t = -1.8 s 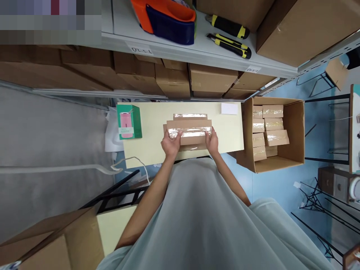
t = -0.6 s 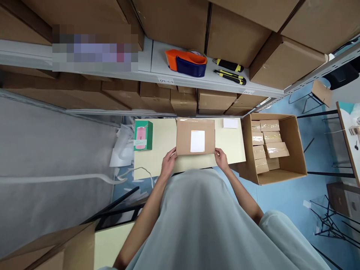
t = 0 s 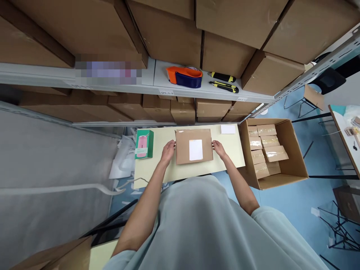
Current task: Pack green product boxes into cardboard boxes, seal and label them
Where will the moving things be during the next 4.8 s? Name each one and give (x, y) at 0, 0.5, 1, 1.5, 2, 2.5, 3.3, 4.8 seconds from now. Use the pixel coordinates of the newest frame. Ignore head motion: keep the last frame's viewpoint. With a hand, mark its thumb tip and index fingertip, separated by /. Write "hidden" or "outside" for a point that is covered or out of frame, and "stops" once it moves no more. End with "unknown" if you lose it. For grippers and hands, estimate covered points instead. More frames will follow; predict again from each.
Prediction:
small brown cardboard box: (194, 146) (193, 140) (192, 147) (193, 148) (194, 147) (185, 147) (196, 147) outside
left hand: (174, 141)/(176, 140) (166, 148)/(171, 148) (171, 151)/(168, 148) (167, 156)/(164, 152) (170, 154)/(167, 149) (145, 153)/(144, 150) (168, 153)/(167, 148) outside
right hand: (212, 138)/(210, 142) (221, 145)/(214, 145) (206, 149)/(212, 141) (220, 146)/(221, 148) (217, 145)/(219, 147) (192, 134)/(192, 133) (222, 143)/(224, 143) outside

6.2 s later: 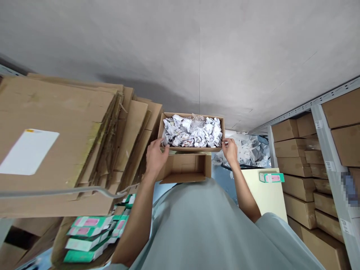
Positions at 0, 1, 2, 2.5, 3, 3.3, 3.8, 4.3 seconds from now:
small brown cardboard box: (186, 168) (186, 168) (186, 168) (186, 168) (186, 168) (186, 168) (185, 168) (192, 177)
bunch of crumpled white paper: hidden (171, 129) (193, 167) (188, 168) (188, 165) (186, 164) (186, 164) (194, 170)
left hand: (167, 145)/(165, 139) (168, 134)/(171, 124) (188, 170)/(193, 163) (181, 170)/(186, 163) (182, 169)/(187, 162) (175, 165)/(177, 159) (161, 168)/(155, 158) (166, 172)/(166, 163)
right hand: (224, 143)/(222, 141) (178, 122)/(175, 120) (200, 168)/(198, 166) (198, 168)/(196, 166) (201, 165)/(199, 163) (205, 162)/(203, 160) (213, 167)/(215, 164) (219, 184)/(218, 186)

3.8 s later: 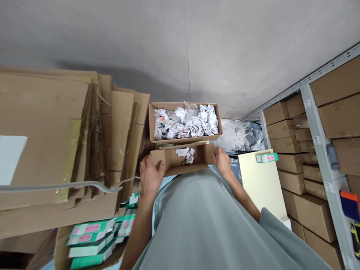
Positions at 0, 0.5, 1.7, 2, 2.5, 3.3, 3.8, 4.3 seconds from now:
small brown cardboard box: (184, 159) (193, 166) (275, 195) stops
green and pink product box: (267, 158) (267, 158) (267, 158) (267, 158) (267, 157) (295, 168) (289, 203) (272, 197)
bunch of crumpled white paper: (186, 155) (195, 159) (261, 188) (257, 187) (257, 187) (257, 187) hidden hidden
left hand: (161, 162)/(152, 153) (167, 165)/(164, 156) (271, 179)/(271, 174) (274, 172)/(271, 168) (263, 163)/(262, 155) (290, 172)/(287, 163) (282, 194)/(288, 193) (268, 188)/(273, 188)
right hand: (213, 154)/(215, 151) (221, 169)/(221, 171) (288, 218)/(282, 221) (297, 219)/(291, 219) (292, 174)/(289, 173) (325, 206)/(321, 202) (295, 223)/(303, 214) (275, 213)/(278, 207)

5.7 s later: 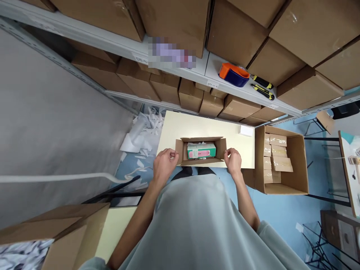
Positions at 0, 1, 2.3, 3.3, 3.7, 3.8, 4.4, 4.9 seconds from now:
small brown cardboard box: (201, 151) (147, 219) outside outside stops
green and pink product box: (201, 151) (158, 205) (106, 262) (111, 254) stops
left hand: (176, 153)/(175, 157) outside outside outside outside outside outside outside
right hand: (227, 151)/(226, 155) (167, 189)/(172, 191) outside outside outside outside outside outside

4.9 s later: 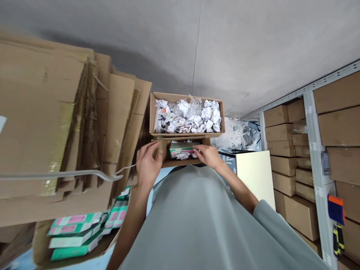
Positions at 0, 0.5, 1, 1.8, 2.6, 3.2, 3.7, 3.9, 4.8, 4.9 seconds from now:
small brown cardboard box: (183, 151) (183, 151) (183, 151) (183, 152) (231, 174) (264, 199) (267, 199) (264, 199) (267, 199) (267, 199)
green and pink product box: (185, 149) (185, 149) (185, 149) (185, 149) (245, 182) (294, 223) (318, 225) stops
crumpled white paper wad: (182, 156) (182, 156) (182, 156) (179, 156) (236, 182) (270, 205) (273, 203) (273, 203) hidden hidden
crumpled white paper wad: (193, 154) (192, 154) (192, 154) (191, 156) (237, 182) (264, 207) (265, 206) (265, 206) hidden hidden
left hand: (160, 150)/(162, 142) (165, 149)/(165, 142) (164, 151)/(164, 144) (158, 154)/(148, 143) (220, 168)/(218, 156) (265, 184)/(267, 177) (267, 195)/(266, 188) (259, 199)/(262, 192) (266, 189)/(264, 185) (268, 189)/(263, 185)
right hand: (195, 149)/(191, 147) (195, 111)/(195, 108) (194, 109)/(193, 109) (209, 148)/(212, 148) (251, 188)/(248, 190) (271, 221)/(268, 221) (267, 214)/(265, 214) (260, 213)/(263, 212) (265, 212)/(267, 210) (267, 212)/(266, 209)

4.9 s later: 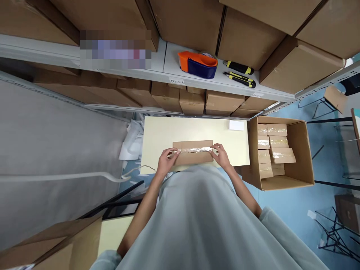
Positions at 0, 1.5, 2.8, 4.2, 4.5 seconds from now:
small brown cardboard box: (193, 152) (191, 143) stops
orange and blue tape dispenser: (198, 65) (198, 65) (192, 95) (197, 148) (195, 152)
left hand: (179, 152)/(177, 151) (176, 142)/(175, 140) (191, 115)/(191, 111) (176, 154)/(179, 151) (176, 155)/(179, 155)
right hand: (210, 152)/(209, 148) (207, 143)/(208, 140) (196, 107)/(197, 101) (201, 157)/(198, 152) (201, 160)/(200, 157)

